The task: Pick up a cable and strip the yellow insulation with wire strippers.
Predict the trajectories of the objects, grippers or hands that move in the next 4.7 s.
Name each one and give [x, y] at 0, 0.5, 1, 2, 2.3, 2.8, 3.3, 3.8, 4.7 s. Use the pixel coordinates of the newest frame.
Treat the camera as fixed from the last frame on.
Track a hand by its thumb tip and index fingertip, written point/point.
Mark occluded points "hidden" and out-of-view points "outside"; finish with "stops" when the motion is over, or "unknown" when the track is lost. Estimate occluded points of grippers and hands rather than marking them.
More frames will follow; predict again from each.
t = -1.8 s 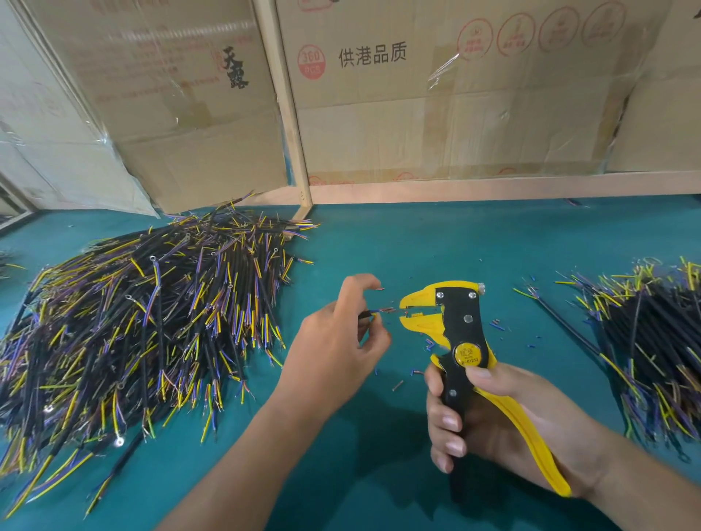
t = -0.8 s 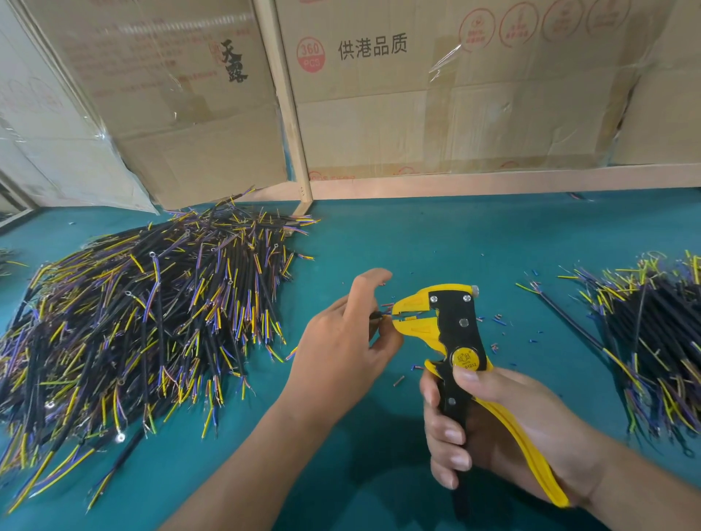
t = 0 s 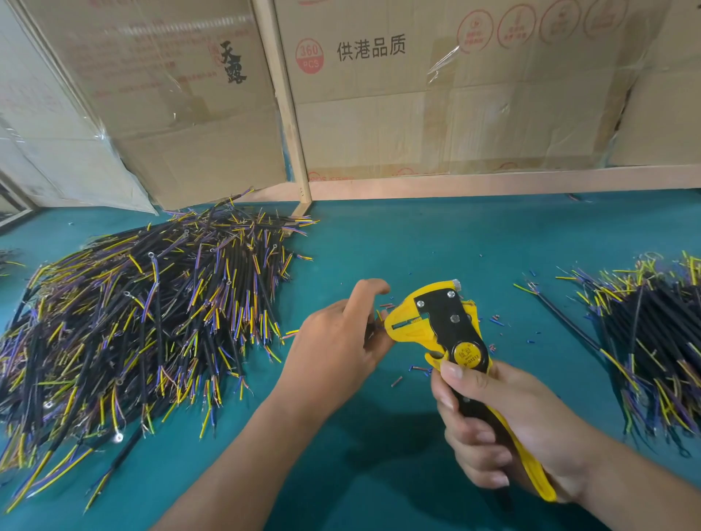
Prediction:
yellow and black wire stripper: [467, 354] [465, 336] [463, 333] [470, 332] hidden hidden hidden [464, 331] [460, 332]
black cable with colored wire ends: [373, 319] [356, 306] [368, 307] [493, 301] hidden hidden hidden hidden hidden
left hand: [394, 321]/[387, 292] [383, 308]/[378, 286] [389, 309]/[379, 318] [512, 242]/[508, 258] unknown
right hand: [440, 371]/[449, 407] [442, 347]/[419, 370] [448, 343]/[420, 362] [452, 328]/[431, 349] unknown

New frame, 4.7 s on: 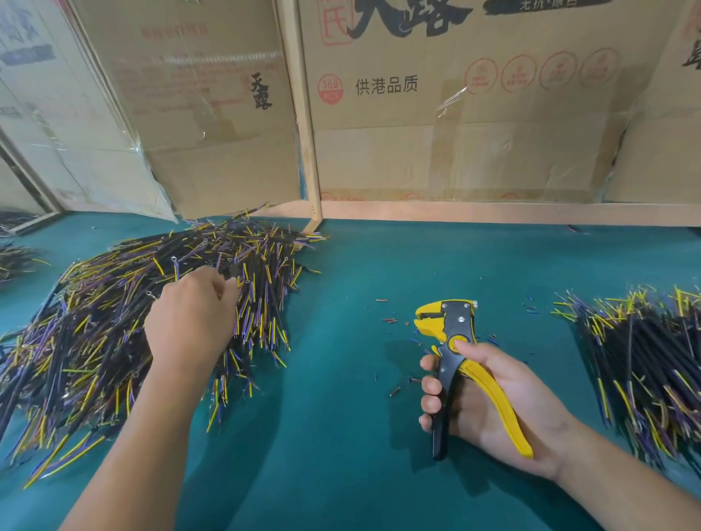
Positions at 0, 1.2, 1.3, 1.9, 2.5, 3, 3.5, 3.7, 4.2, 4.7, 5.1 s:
yellow and black wire stripper: [457, 345] [456, 344] [456, 344] [470, 336] [467, 337] [466, 338] [463, 338] [462, 340] [465, 341] [463, 344] [460, 344]
black cable with colored wire ends: hidden [211, 241] [231, 234] [337, 356] [334, 310] [332, 314] [351, 315] [348, 333] [348, 350] [341, 322] [339, 320]
left hand: [227, 276]/[222, 302] [202, 247]/[200, 265] [226, 243]/[224, 256] [344, 338]/[333, 340] [331, 309]/[336, 304] [357, 303]/[333, 321] [358, 305]/[370, 302] [359, 308]/[371, 302] [369, 315]/[383, 297] [370, 310]/[379, 307] [369, 304]/[368, 325]
right hand: [445, 343]/[418, 369] [443, 343]/[417, 368] [444, 341]/[418, 366] [458, 335]/[429, 351] [455, 334]/[427, 354] [454, 335]/[425, 354] [450, 337]/[422, 356] [447, 340]/[419, 360] [452, 346]/[422, 362] stops

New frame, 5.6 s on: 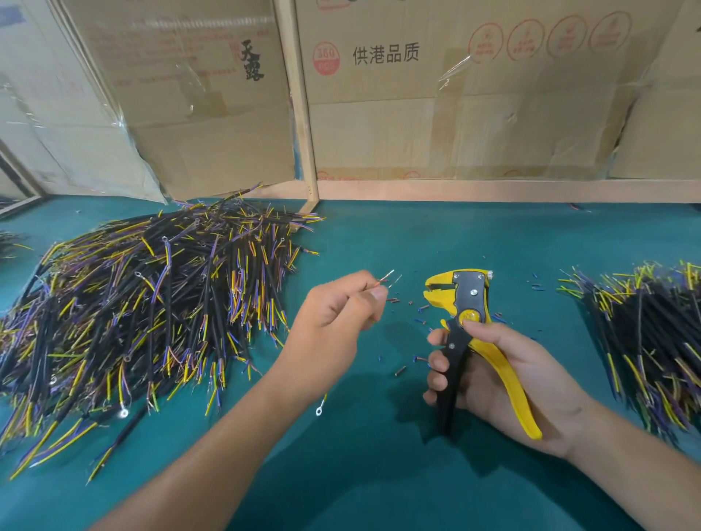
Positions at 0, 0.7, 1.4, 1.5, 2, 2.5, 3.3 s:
yellow and black wire stripper: [469, 320] [453, 348] [456, 364] [458, 362] [471, 353] [468, 356] [476, 340]
black cable with colored wire ends: [370, 291] [382, 291] [387, 293] [387, 293] [391, 296] [393, 298] [396, 301]
left hand: [379, 289]/[363, 322] [372, 302]/[359, 323] [383, 300]/[370, 321] [384, 301]/[371, 322] [385, 299]/[380, 329] [386, 298]/[381, 330] [386, 293]/[377, 326]
right hand: [455, 325]/[425, 343] [433, 373]/[407, 381] [428, 383]/[408, 405] [432, 374]/[411, 403] [443, 361]/[438, 402] [445, 362]/[430, 403] [452, 351]/[464, 397]

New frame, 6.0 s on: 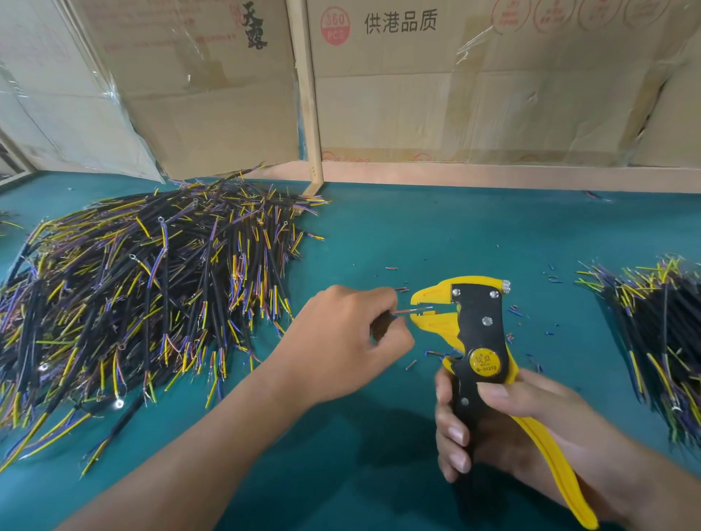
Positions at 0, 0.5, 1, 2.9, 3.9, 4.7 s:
yellow and black wire stripper: hidden hidden hidden [486, 353] [512, 341] [514, 325]
black cable with colored wire ends: hidden hidden hidden [380, 313] [369, 308] [349, 286]

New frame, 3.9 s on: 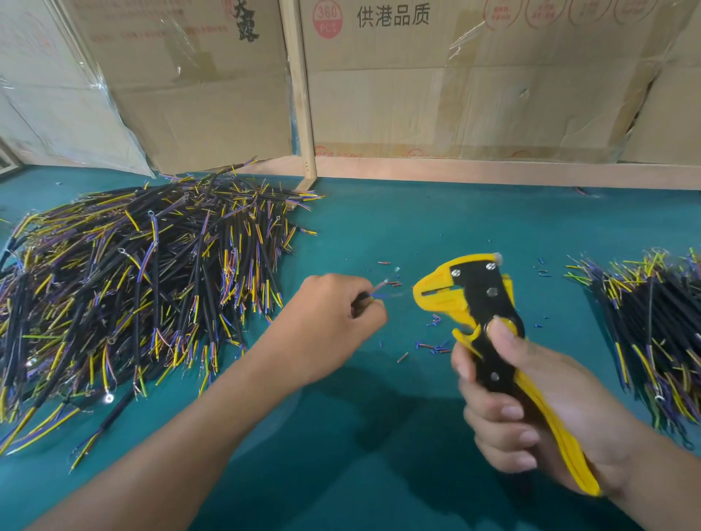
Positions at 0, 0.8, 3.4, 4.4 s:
yellow and black wire stripper: [499, 331] [503, 316] [493, 314] [488, 314]
black cable with colored wire ends: [360, 301] [340, 279] hidden hidden
left hand: [374, 301]/[341, 314] [354, 276]/[365, 271] [527, 214]/[538, 226] [208, 271]/[180, 281]
right hand: [493, 325]/[465, 375] [499, 302]/[442, 338] [479, 301]/[439, 339] [476, 305]/[434, 339]

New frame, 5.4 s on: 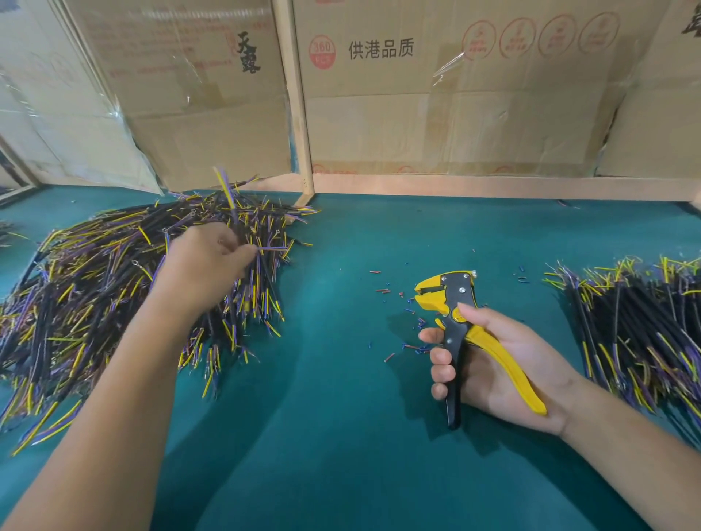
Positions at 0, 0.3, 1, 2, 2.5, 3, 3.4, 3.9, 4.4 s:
yellow and black wire stripper: [461, 314] [460, 313] [458, 314] [457, 313] [458, 313] [470, 304] [466, 305] [466, 307] [458, 321]
black cable with colored wire ends: [238, 224] [322, 273] [360, 325] [369, 307] [372, 345] [360, 295] [374, 292] stops
left hand: [252, 246]/[236, 261] [327, 288]/[323, 288] [386, 272]/[402, 289] [350, 302]/[351, 296] [386, 360]/[391, 351] [377, 292]/[388, 282] [386, 286]/[397, 272] [382, 282]/[398, 273] [388, 295]/[406, 272]
right hand: [450, 308]/[418, 341] [451, 308]/[416, 341] [448, 309]/[418, 342] [448, 309]/[417, 341] [450, 308]/[416, 339] [462, 297]/[425, 322] [459, 298]/[423, 325] [458, 300]/[420, 324] [446, 334]/[416, 349]

